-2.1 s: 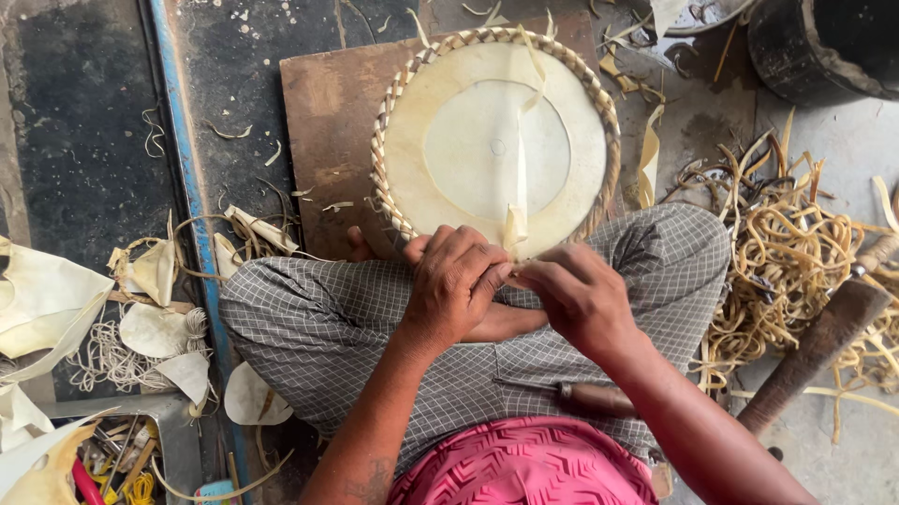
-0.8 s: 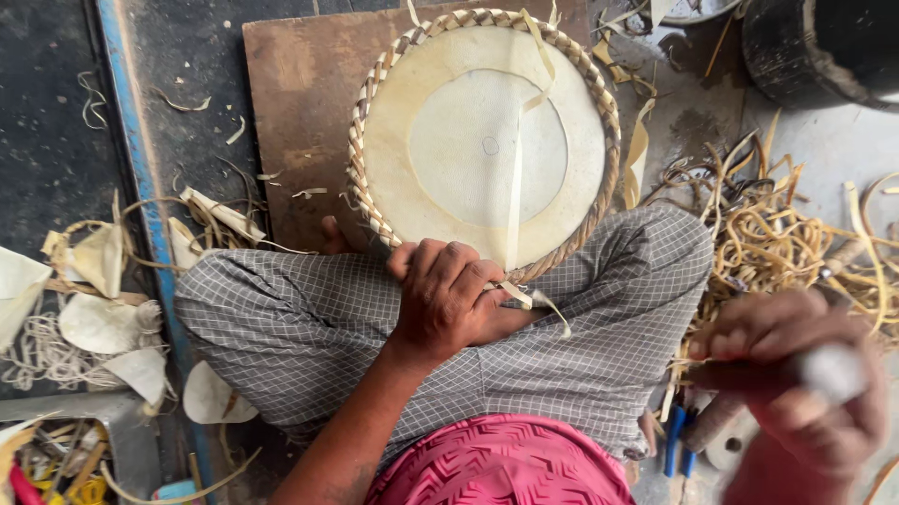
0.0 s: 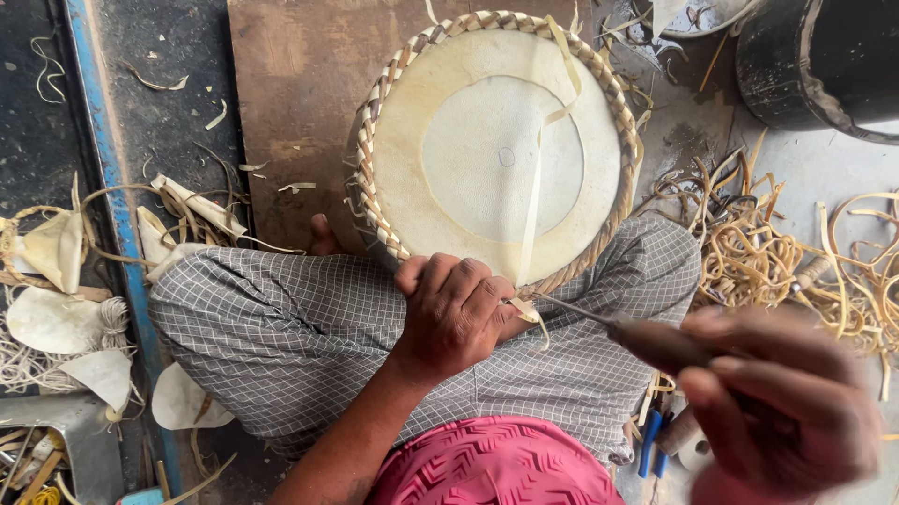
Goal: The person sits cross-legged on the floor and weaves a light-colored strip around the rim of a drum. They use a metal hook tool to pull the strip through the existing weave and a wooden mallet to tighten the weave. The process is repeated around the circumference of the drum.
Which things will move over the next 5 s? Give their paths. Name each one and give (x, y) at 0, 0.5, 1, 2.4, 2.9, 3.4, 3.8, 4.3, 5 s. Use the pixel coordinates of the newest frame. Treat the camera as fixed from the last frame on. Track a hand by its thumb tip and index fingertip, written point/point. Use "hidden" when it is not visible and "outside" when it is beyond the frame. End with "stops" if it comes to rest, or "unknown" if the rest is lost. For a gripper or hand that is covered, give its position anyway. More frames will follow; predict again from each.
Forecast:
wooden-handled metal awl: (667, 346) (592, 369) (538, 363) (591, 394) (550, 390) (532, 362) (531, 361) (625, 361) (574, 426)
light-colored hide strip: (532, 210) (529, 208) (522, 182) (514, 296) (514, 287) (507, 250) (519, 263) (511, 265) (606, 371)
left hand: (532, 317)/(505, 293) (520, 307)/(504, 295) (526, 259)/(501, 234) (538, 350)/(537, 329) (556, 357)/(540, 349) (499, 282)/(482, 272) (492, 284)/(481, 273) (517, 289)/(503, 281) (486, 294)/(490, 284)
right hand: (674, 382)/(724, 349) (599, 393)/(595, 339) (561, 370)/(533, 327) (559, 376)/(552, 364) (547, 349)/(548, 342) (527, 358)/(508, 330) (527, 358)/(506, 330) (620, 395)/(608, 361) (572, 347)/(569, 364)

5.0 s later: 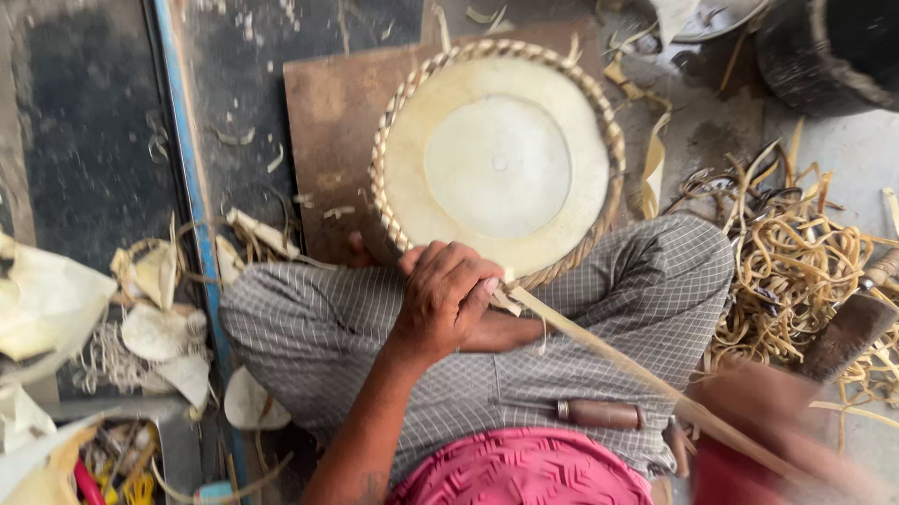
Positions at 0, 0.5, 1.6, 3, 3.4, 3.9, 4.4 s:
metal drum with cream hide head and braided rim: (497, 164) (503, 161) (494, 127) (481, 120) (475, 117) (492, 153) (497, 168)
wooden-handled metal awl: (586, 412) (586, 412) (587, 410) (570, 207) (558, 226) (532, 313) (544, 316)
light-colored hide strip: (618, 358) (531, 305) (542, 89) (510, 47) (511, 38) (524, 158) (538, 252)
left hand: (493, 282)/(497, 273) (507, 297)/(513, 280) (525, 162)/(501, 164) (502, 110)/(478, 124) (495, 118)/(475, 132) (525, 245)/(517, 236) (530, 279)/(527, 273)
right hand: (581, 334)/(583, 353) (527, 326)/(530, 302) (616, 413)/(601, 388) (564, 236)/(573, 187) (557, 246)/(554, 198) (556, 306)/(546, 281) (612, 363)/(582, 354)

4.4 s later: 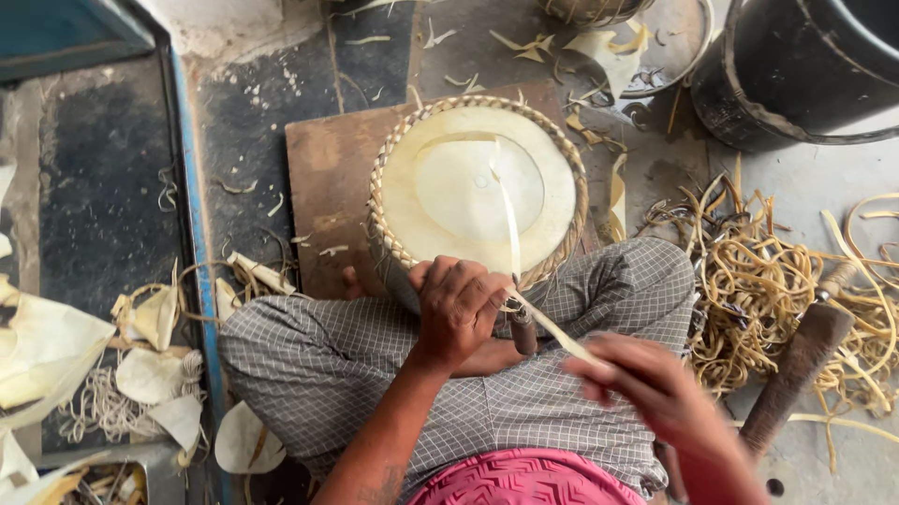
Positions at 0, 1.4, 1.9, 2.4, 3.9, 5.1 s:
metal drum with cream hide head and braided rim: (478, 199) (488, 196) (492, 193) (488, 193) (482, 185) (490, 178)
wooden-handled metal awl: (521, 325) (521, 325) (521, 325) (521, 325) (605, 416) (598, 409)
light-colored hide strip: (517, 267) (520, 235) (522, 235) (516, 235) (507, 228) (499, 235)
left hand: (512, 289)/(508, 283) (522, 285)/(509, 279) (522, 283)/(511, 280) (532, 283)/(521, 282) (524, 281)/(523, 278) (514, 293)/(516, 276)
right hand: (590, 359)/(564, 355) (554, 290)/(564, 290) (539, 289)/(542, 274) (535, 286)/(537, 274) (597, 429)/(603, 415) (553, 319)/(555, 313)

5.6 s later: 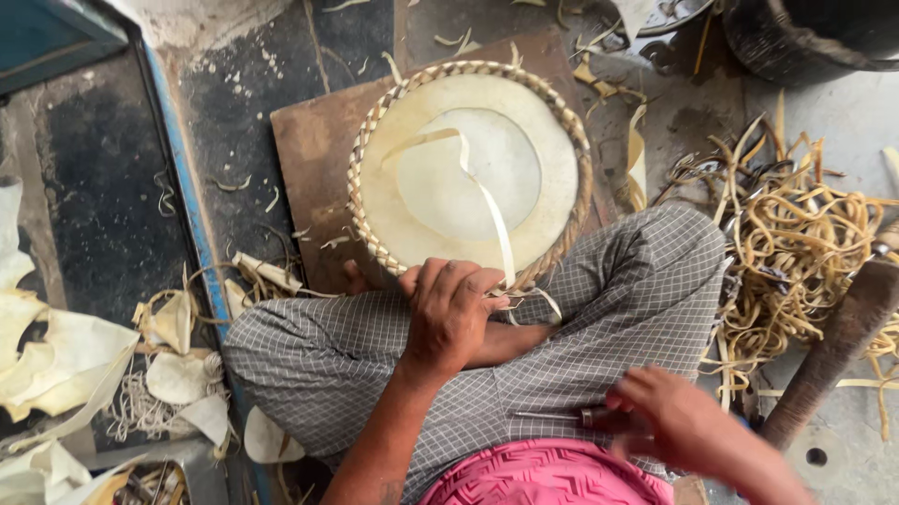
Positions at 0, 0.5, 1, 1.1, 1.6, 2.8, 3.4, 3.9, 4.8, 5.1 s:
metal drum with cream hide head and braided rim: (471, 178) (455, 139) (437, 137) (433, 139) (428, 143) (445, 177) (451, 191) (448, 193) (448, 179) (446, 179)
wooden-handled metal awl: (601, 418) (610, 293) (531, 214) (528, 214) (530, 232) (504, 286) (507, 316) stops
light-colored hide strip: (499, 224) (450, 102) (412, 99) (412, 97) (420, 107) (475, 175) (538, 273) (527, 207) (465, 197) (464, 206)
left hand: (504, 295)/(499, 275) (470, 186)/(441, 149) (451, 162)/(412, 135) (454, 165)/(415, 138) (473, 183)/(422, 163) (499, 242)/(472, 231) (490, 249)/(481, 248) (476, 235)/(464, 231) (489, 247)/(474, 252) (499, 252)/(481, 253)
right hand: (610, 438)/(608, 393) (612, 327)/(608, 275) (536, 250)/(539, 198) (534, 249)/(534, 200) (552, 251)/(535, 216) (497, 314)/(517, 263) (554, 279)/(541, 253) (581, 253)/(583, 255) (520, 239)/(534, 204) (511, 250)/(510, 231)

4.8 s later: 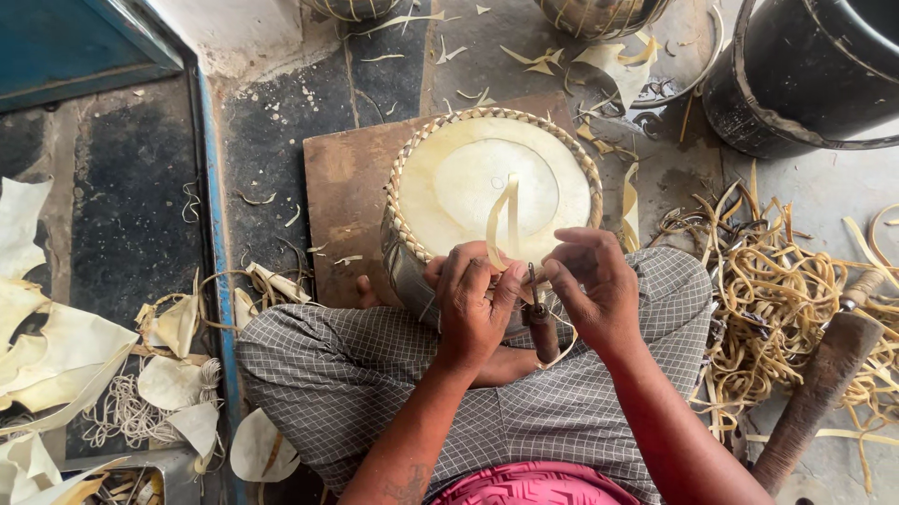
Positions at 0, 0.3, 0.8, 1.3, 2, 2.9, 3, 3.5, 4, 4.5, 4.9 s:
metal drum with cream hide head and braided rim: (492, 206) (490, 207) (490, 203) (473, 199) (502, 203) (507, 198) (504, 199) (503, 201) (502, 205) (504, 196) (504, 197)
wooden-handled metal awl: (541, 327) (541, 327) (530, 323) (559, 339) (607, 401) (627, 414) (627, 414) (627, 414) (627, 414) (627, 414) (626, 424)
light-colored hide strip: (503, 224) (502, 232) (504, 214) (536, 244) (591, 310) (579, 346) (577, 346) (556, 323) (559, 330) (539, 310) (555, 336)
left hand: (524, 267)/(509, 272) (533, 272)/(514, 274) (532, 246)/(513, 247) (493, 206)/(486, 191) (546, 298)/(530, 278) (531, 300)/(547, 287) (529, 301)/(544, 296) (533, 309)/(541, 284) (536, 310)/(541, 282) (526, 309)/(530, 274) (514, 317)/(519, 275)
right hand: (548, 265)/(562, 236) (541, 273)/(540, 257) (520, 334)/(538, 306) (551, 350)/(555, 317) (593, 440)/(590, 427) (548, 316)/(557, 308) (551, 325)/(557, 314) (558, 332)/(559, 319) (548, 324)/(551, 319) (534, 322)/(550, 322) (639, 443)/(631, 399)

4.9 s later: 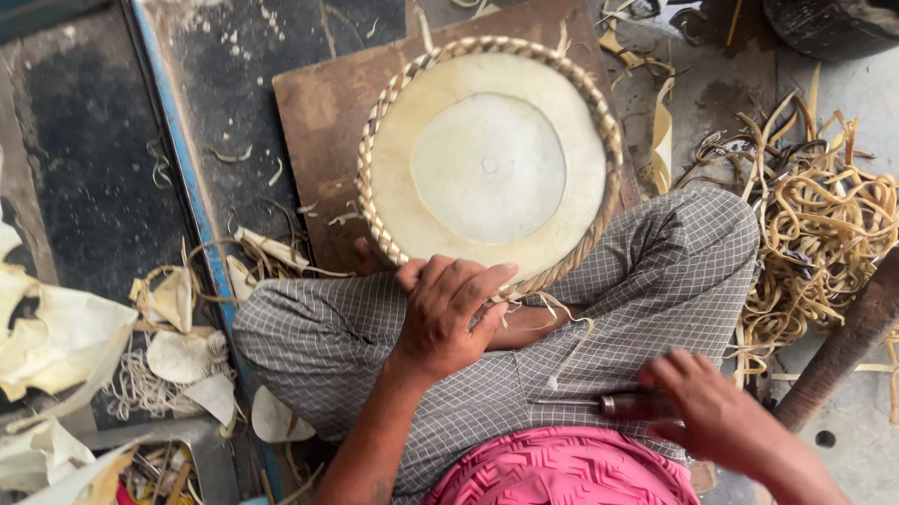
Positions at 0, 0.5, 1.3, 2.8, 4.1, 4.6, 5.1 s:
metal drum with cream hide head and braided rim: (490, 168) (461, 178) (435, 152) (449, 219) stops
wooden-handled metal awl: (628, 405) (700, 275) (449, 185) (442, 252) stops
light-colored hide strip: (565, 317) (565, 317) (565, 317) (493, 313) (472, 349) (490, 344) (469, 342)
left hand: (506, 308)/(509, 267) (507, 318)/(497, 278) (501, 303)/(480, 301) (436, 311)/(452, 291) (527, 364)/(529, 334) (523, 344)/(521, 340) (488, 317)/(494, 309)
right hand: (641, 416)/(634, 370) (768, 263)/(748, 223) (490, 180)/(477, 206) (497, 341)/(490, 336) (532, 361)/(527, 349) (543, 347)/(547, 342) (555, 343)/(553, 338)

